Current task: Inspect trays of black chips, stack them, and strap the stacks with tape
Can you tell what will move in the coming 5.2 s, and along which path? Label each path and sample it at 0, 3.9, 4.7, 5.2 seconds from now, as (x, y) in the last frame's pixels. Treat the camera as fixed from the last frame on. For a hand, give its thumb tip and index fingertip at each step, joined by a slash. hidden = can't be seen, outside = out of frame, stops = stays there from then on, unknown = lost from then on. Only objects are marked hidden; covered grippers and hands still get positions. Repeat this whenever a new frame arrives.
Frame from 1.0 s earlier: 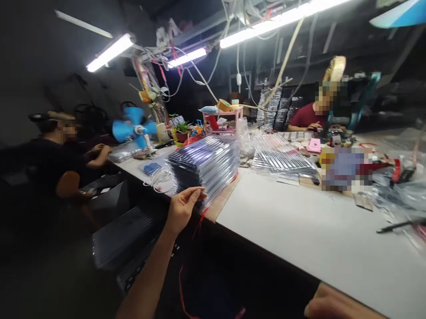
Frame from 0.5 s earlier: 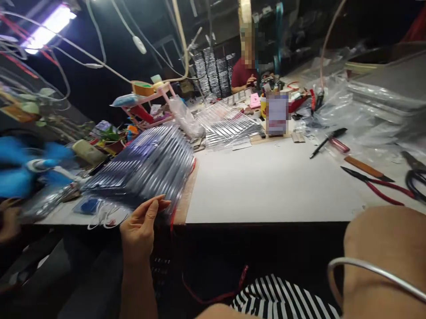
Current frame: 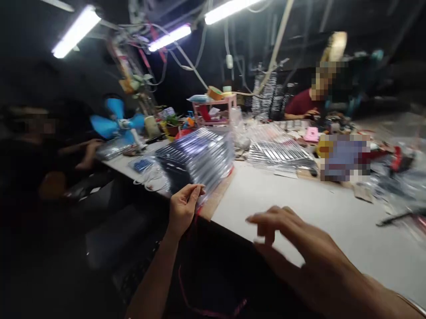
clear tray of black chips: (193, 144) (288, 206) (288, 209) (275, 189)
left hand: (199, 189)/(203, 187) (241, 187)/(238, 194) (241, 189)/(233, 190) (216, 176)/(218, 172)
right hand: (255, 243)/(242, 233) (347, 211)/(337, 218) (345, 209)/(343, 217) (335, 181)/(326, 184)

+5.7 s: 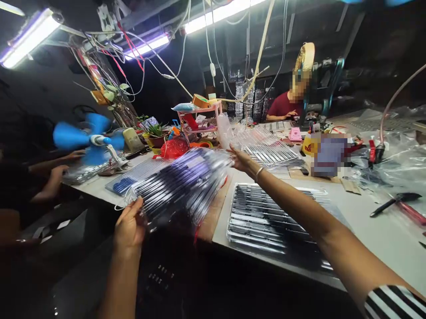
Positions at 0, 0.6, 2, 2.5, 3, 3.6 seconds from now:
clear tray of black chips: (181, 180) (187, 169) hidden hidden hidden hidden
clear tray of black chips: (280, 222) (280, 222) (188, 173) (180, 163) stops
clear tray of black chips: hidden hidden (292, 225) (292, 225) (314, 233) (295, 220)
right hand: (226, 144)/(222, 152) (335, 208)/(336, 204) (236, 138)/(234, 146) (310, 197)/(306, 191) (384, 255)/(373, 241) (355, 245)/(345, 227)

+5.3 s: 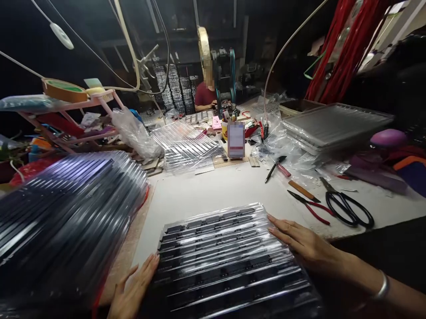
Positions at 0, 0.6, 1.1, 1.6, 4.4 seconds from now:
clear tray of black chips: (223, 264) (211, 230) (210, 222) (208, 227) (213, 228)
empty clear plastic tray: hidden (215, 225) (213, 220) (213, 222) (223, 218)
left hand: (140, 281)/(156, 253) (162, 215)/(161, 230) (160, 235)/(159, 223) (156, 244)/(161, 228) (162, 253)/(164, 232)
right hand: (286, 243)/(268, 225) (255, 198)/(257, 202) (260, 207)/(259, 199) (256, 208)/(254, 200) (262, 203)/(265, 186)

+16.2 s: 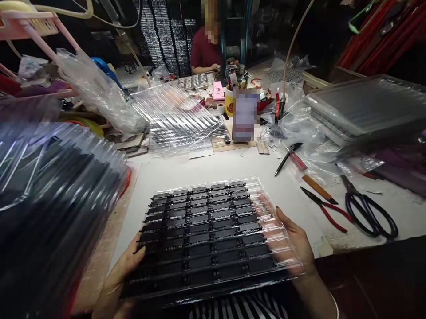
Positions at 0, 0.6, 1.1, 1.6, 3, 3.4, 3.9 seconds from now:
clear tray of black chips: (210, 237) (209, 238) (209, 240) (212, 240) (207, 227) (210, 227) (211, 230)
right hand: (274, 206)/(258, 194) (276, 211)/(263, 195) (278, 214)/(264, 200) (278, 216)/(262, 204) (273, 208)/(258, 194) (273, 210)/(261, 196) (286, 215)/(264, 202)

